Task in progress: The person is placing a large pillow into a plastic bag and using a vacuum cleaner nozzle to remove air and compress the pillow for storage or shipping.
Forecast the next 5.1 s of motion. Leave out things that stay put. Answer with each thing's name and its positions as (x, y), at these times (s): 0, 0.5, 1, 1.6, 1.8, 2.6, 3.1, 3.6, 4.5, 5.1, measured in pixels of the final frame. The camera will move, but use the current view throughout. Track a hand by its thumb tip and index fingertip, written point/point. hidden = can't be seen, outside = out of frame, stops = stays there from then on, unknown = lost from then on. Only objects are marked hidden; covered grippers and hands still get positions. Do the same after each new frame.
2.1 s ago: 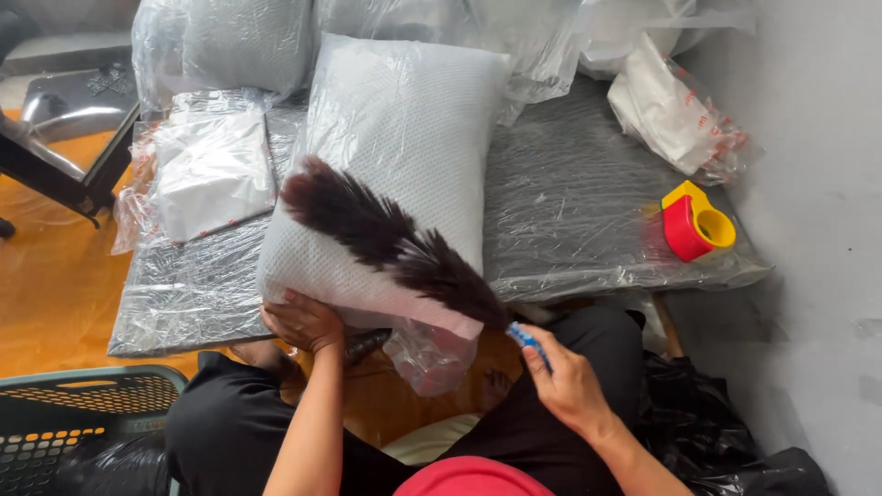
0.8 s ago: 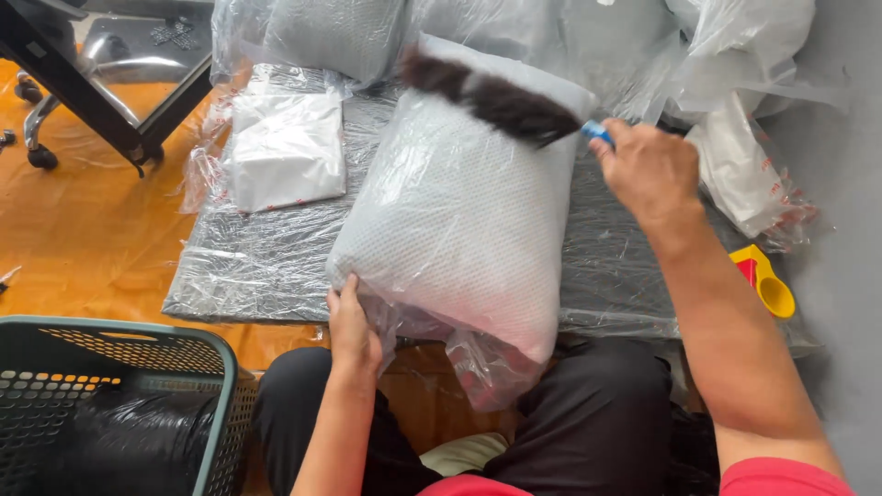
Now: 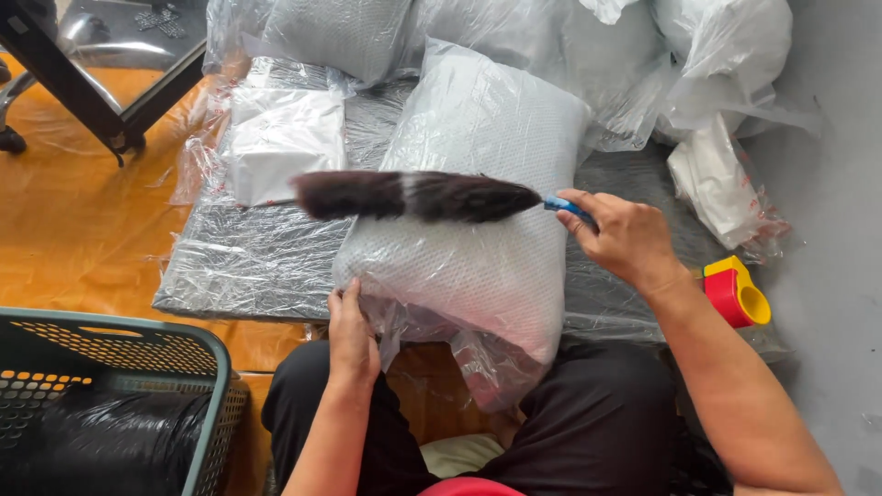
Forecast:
white pillow in clear plastic bag: (466, 220) (466, 218) (465, 216) (464, 211) (465, 216) (450, 216) (458, 216) (459, 216) (490, 193) (525, 213)
feather duster with blue handle: (438, 196) (531, 184) (534, 199) (577, 195) (516, 238) (534, 256) (555, 193) (585, 154) (690, 234) (690, 234)
left hand: (360, 263)/(343, 267) (340, 296)/(337, 288) (333, 301)/(330, 298) (334, 310)/(341, 303) (335, 311)/(343, 301) (315, 334)/(324, 324) (352, 357)/(385, 339) (379, 343)/(397, 335) (349, 248)/(354, 245) (576, 413)/(597, 368)
right hand: (569, 206)/(571, 188) (631, 261)/(632, 248) (624, 291)/(627, 277) (636, 303)/(637, 292) (599, 339)/(595, 320) (592, 386)/(594, 365) (633, 284)/(643, 272) (633, 248)/(640, 243) (497, 325)/(552, 282) (568, 350)/(548, 334)

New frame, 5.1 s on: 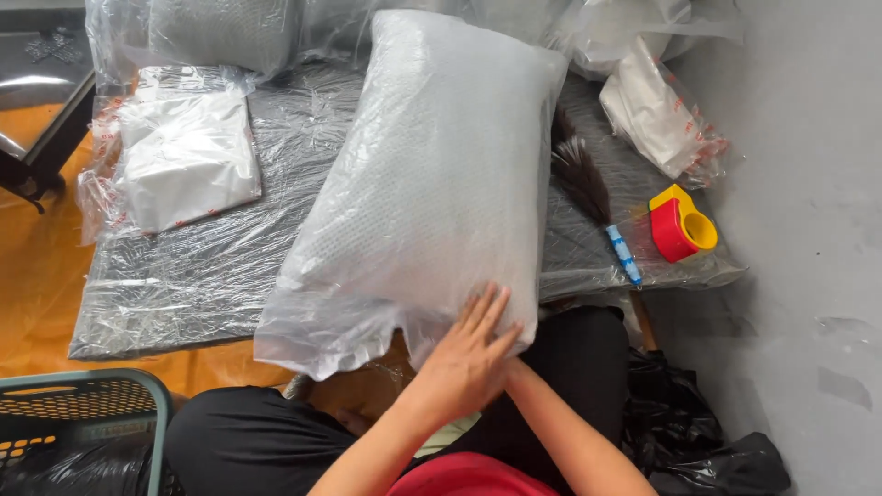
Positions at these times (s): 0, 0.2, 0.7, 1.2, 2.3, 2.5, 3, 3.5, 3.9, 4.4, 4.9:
white pillow in clear plastic bag: (434, 179) (439, 176) (429, 179) (391, 163) (397, 175) (396, 169) stops
gray vacuum hose nozzle: hidden hidden hidden hidden hidden hidden (521, 343) (553, 330) (543, 331) (527, 334) (535, 328)
left hand: (512, 372)/(522, 323) (475, 381)/(478, 354) (342, 277)/(310, 266) (309, 261)/(280, 258) (440, 369)/(445, 359) (488, 360)/(486, 340) (469, 303)/(475, 311) (470, 303)/(475, 310) (508, 317)/(500, 319) (506, 304)/(498, 308) (506, 312)/(502, 311)
right hand: (510, 308)/(493, 295) (548, 329)/(519, 322) (515, 271)/(516, 255) (504, 231)/(501, 222) (529, 309)/(534, 298) (513, 315)/(519, 302) (510, 366)/(525, 349) (528, 353)/(550, 347) (524, 348)/(542, 334) (521, 350)/(531, 331) (531, 345)/(539, 320)

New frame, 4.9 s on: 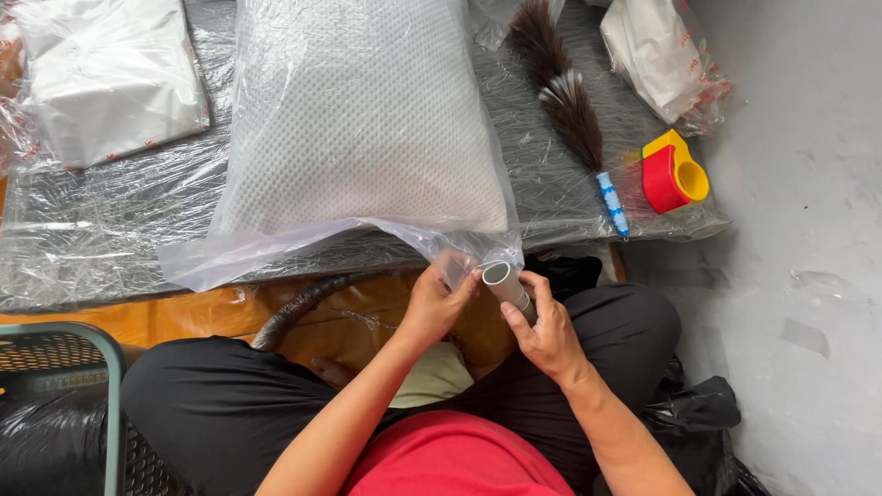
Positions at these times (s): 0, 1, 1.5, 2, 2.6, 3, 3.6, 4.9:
gray vacuum hose nozzle: (509, 289) (508, 280) (508, 281) (511, 283) (514, 282) (515, 283) (514, 281) (494, 264)
left hand: (479, 272)/(475, 270) (489, 277)/(485, 280) (495, 276)/(484, 275) (490, 282)/(489, 283) (504, 296)/(487, 261) (502, 282)/(493, 263) (494, 274)/(495, 271) (489, 296)/(483, 285)
right hand: (504, 307)/(513, 280) (498, 292)/(515, 252) (493, 291)/(508, 268) (499, 285)/(513, 253) (503, 286)/(520, 263) (502, 288)/(519, 265) (505, 286)/(522, 263) (484, 263)/(510, 261)

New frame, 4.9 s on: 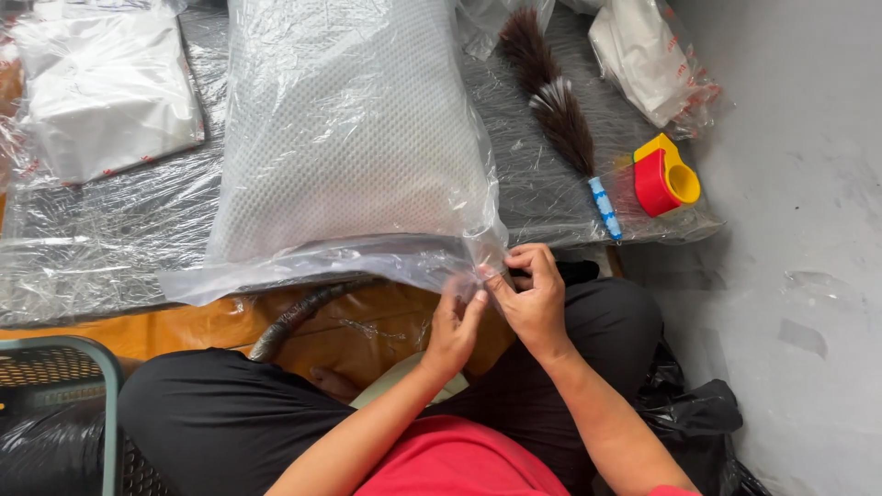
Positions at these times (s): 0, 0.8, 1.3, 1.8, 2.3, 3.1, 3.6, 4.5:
gray vacuum hose nozzle: (492, 269) (474, 255) (477, 259) (471, 261) (457, 261) (456, 265) (453, 261) (458, 257)
left hand: (488, 301)/(482, 290) (489, 309)/(464, 268) (498, 313)/(485, 294) (472, 295)/(470, 281) (450, 296)/(472, 307) (443, 302)/(458, 287) (439, 344)/(436, 337) (167, 483)/(190, 479)
right hand: (481, 268)/(508, 266) (493, 274)/(484, 273) (504, 302)/(488, 305) (493, 298)/(486, 293) (471, 241)/(447, 258) (442, 277)/(436, 277) (440, 277)/(428, 277) (442, 251)/(445, 263)

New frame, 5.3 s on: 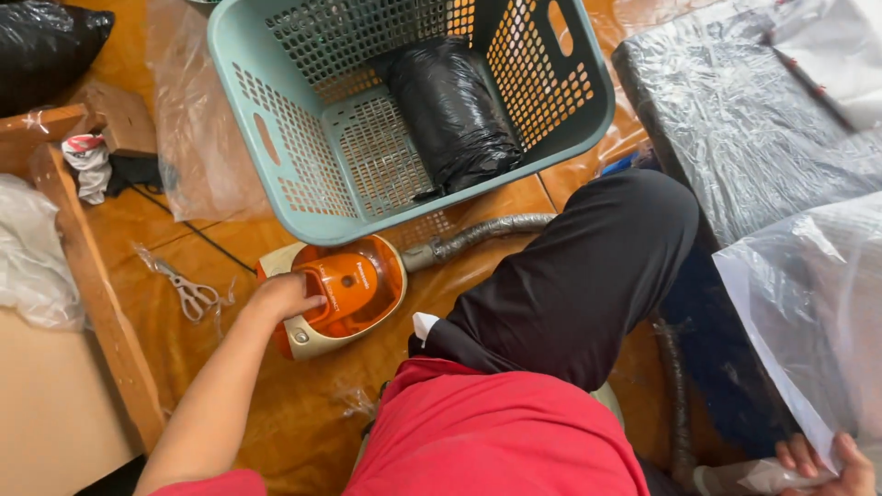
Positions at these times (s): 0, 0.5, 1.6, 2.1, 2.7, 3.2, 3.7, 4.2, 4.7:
white pillow in clear plastic bag: (820, 310) (819, 299) outside outside outside outside outside outside outside
gray vacuum hose nozzle: (772, 475) (776, 469) (852, 472) (839, 490) (846, 484) (842, 475) (827, 469) (837, 476) (823, 473)
right hand: (851, 428)/(809, 415) (860, 427)/(823, 389) (853, 456)/(828, 459) (830, 469)/(820, 455) (831, 462)/(821, 461) (827, 453)/(809, 444) (813, 448)/(799, 444) (820, 458)/(808, 458) (803, 455)/(793, 456)

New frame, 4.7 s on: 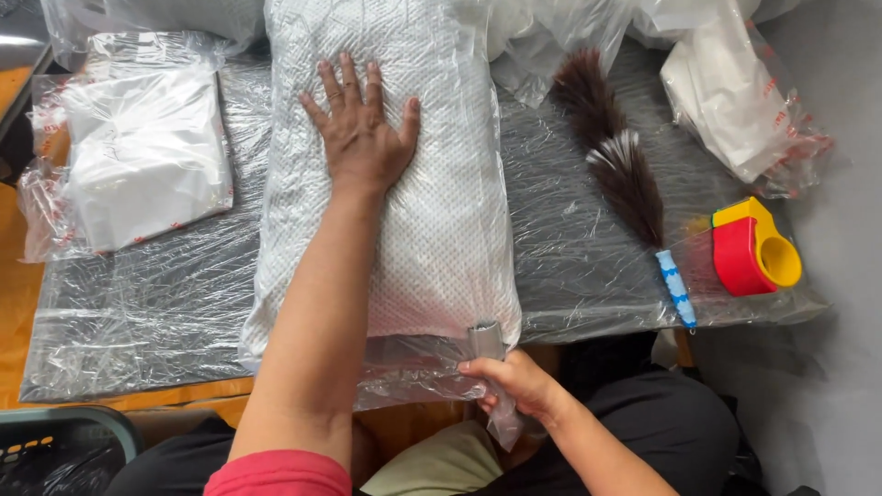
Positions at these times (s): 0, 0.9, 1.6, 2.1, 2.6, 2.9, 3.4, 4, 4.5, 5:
left hand: (413, 101)/(370, 65) (409, 102)/(365, 72) (409, 103)/(367, 76) (409, 106)/(367, 79) (409, 108)/(369, 83) (409, 109)/(369, 84) (408, 110)/(369, 87) stops

